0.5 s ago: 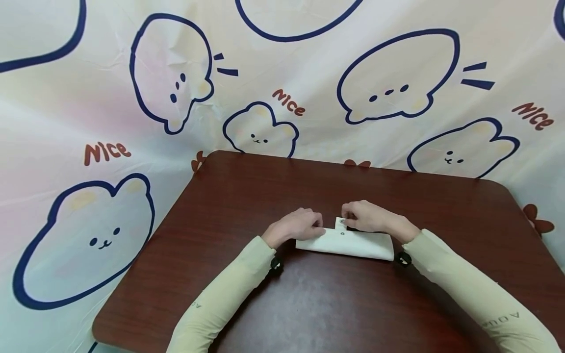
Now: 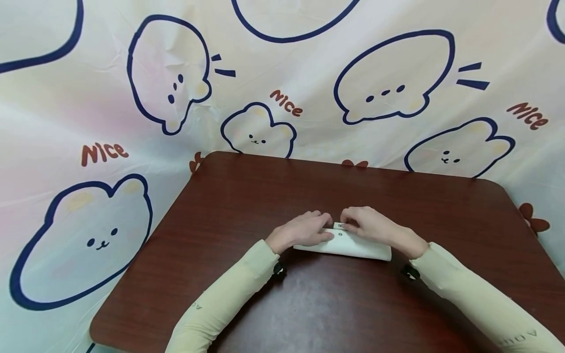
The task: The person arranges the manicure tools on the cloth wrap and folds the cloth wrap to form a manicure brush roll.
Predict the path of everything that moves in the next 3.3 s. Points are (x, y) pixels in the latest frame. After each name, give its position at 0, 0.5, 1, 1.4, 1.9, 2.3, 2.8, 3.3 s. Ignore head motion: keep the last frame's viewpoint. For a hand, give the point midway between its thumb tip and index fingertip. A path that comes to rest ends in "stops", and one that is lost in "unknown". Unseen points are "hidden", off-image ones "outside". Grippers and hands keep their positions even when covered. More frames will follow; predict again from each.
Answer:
right hand: (337, 227) (337, 235) (337, 242) (336, 242) (333, 250) (335, 251) (335, 247) (336, 245)

